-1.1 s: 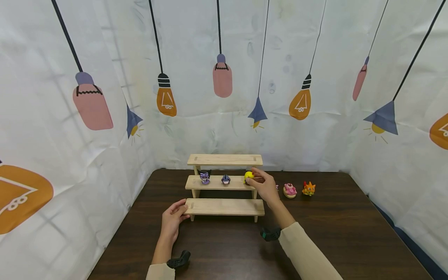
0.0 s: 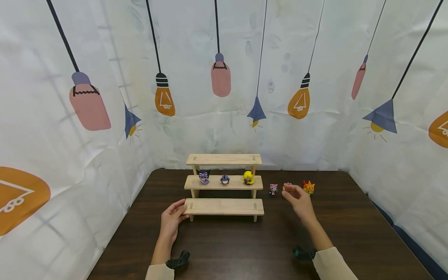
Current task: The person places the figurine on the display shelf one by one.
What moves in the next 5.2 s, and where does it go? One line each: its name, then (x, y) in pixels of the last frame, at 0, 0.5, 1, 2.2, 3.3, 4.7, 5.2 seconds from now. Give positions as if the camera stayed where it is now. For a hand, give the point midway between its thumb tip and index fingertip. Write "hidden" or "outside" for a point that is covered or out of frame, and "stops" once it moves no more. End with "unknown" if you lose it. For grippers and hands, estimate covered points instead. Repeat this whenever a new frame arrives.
right hand: (278, 191) (303, 197) (310, 197) (307, 189) (306, 189) (306, 188) (302, 188)

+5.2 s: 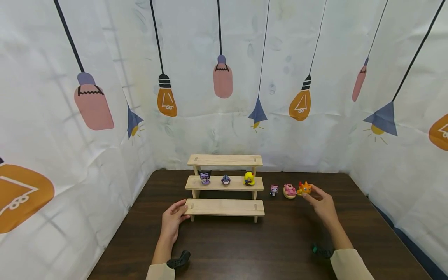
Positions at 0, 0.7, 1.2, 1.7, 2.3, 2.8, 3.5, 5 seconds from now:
orange spiky-headed figurine: (305, 189) (292, 190) (282, 193) (267, 195) (264, 198) (254, 200) (233, 201) (208, 200)
right hand: (302, 189) (290, 192) (278, 195) (262, 198) (260, 200) (248, 202) (227, 203) (200, 201)

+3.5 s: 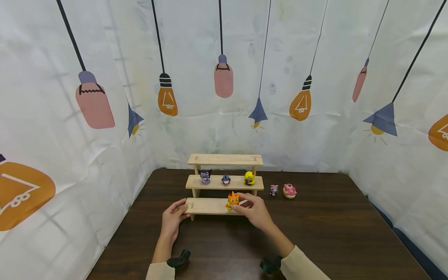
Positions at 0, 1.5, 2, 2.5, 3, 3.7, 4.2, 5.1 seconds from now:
orange spiky-headed figurine: (233, 201) (208, 199) (205, 199) stops
right hand: (228, 202) (200, 200) (197, 200) (195, 201) (195, 201) (195, 201) (212, 210) (282, 200)

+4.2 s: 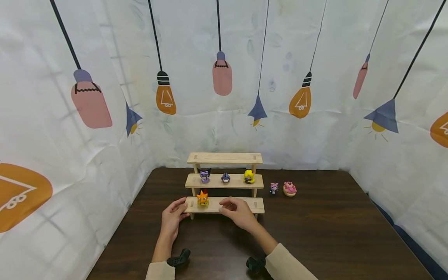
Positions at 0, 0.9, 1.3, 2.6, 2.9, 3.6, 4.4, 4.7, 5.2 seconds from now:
right hand: (212, 209) (282, 198) (293, 195) (285, 187) stops

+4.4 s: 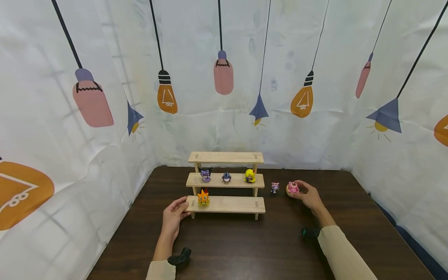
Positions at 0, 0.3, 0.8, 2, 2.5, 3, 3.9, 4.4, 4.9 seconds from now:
pink bear figurine: (293, 189) (292, 190) (292, 190) (273, 197) (257, 201) (242, 200) (229, 200) (226, 200) (225, 200)
right hand: (287, 189) (286, 190) (287, 190) (267, 198) (250, 202) (234, 202) (220, 201) (218, 201) (216, 201)

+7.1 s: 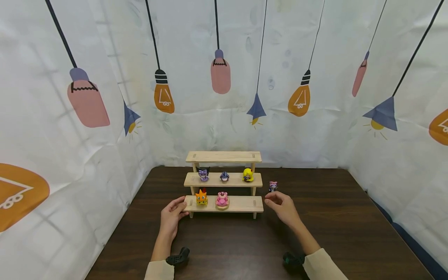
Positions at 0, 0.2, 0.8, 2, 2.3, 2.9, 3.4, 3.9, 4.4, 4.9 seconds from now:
small pink and purple figurine: (273, 186) (273, 186) (273, 186) (273, 186) (272, 186) (273, 185) (275, 188) (274, 191) (270, 188) (261, 190)
right hand: (259, 201) (269, 198) (275, 194) (269, 186) (268, 186) (267, 186) (269, 188) (269, 190) (265, 187) (255, 190)

